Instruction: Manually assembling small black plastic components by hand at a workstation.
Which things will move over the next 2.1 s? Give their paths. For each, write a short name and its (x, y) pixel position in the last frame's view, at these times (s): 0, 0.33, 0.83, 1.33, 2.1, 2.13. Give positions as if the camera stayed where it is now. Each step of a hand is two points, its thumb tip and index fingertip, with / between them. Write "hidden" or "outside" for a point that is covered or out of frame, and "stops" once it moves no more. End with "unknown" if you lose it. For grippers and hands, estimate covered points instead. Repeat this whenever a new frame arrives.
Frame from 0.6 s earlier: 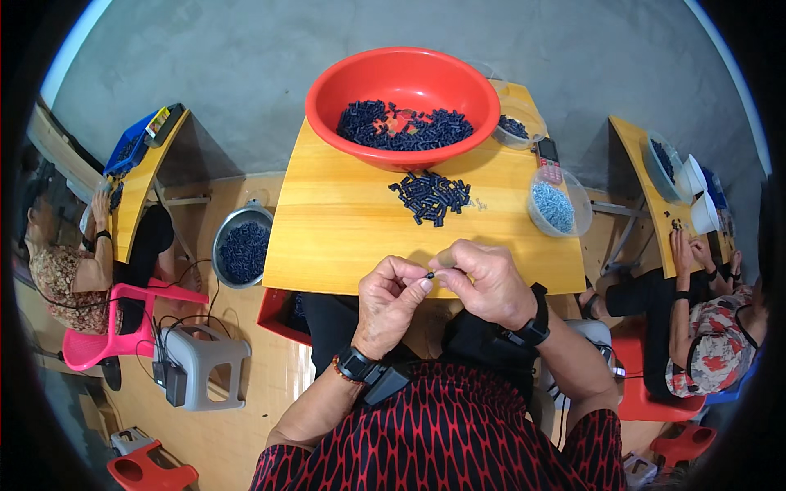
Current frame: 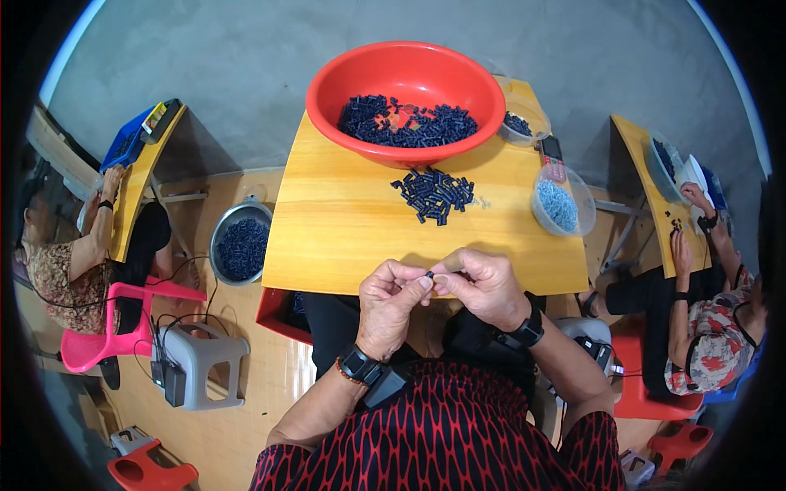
small black plastic component: (429, 275) (406, 263) (374, 247) (389, 253) (412, 261) (414, 262)
left hand: (424, 280)/(419, 276) (418, 275)/(412, 275) (380, 251)/(376, 244) unknown
right hand: (441, 278)/(436, 273) (431, 281)/(426, 275) (409, 190)/(414, 190) (408, 197)/(415, 199) (430, 256)/(426, 247) (431, 256)/(427, 247)

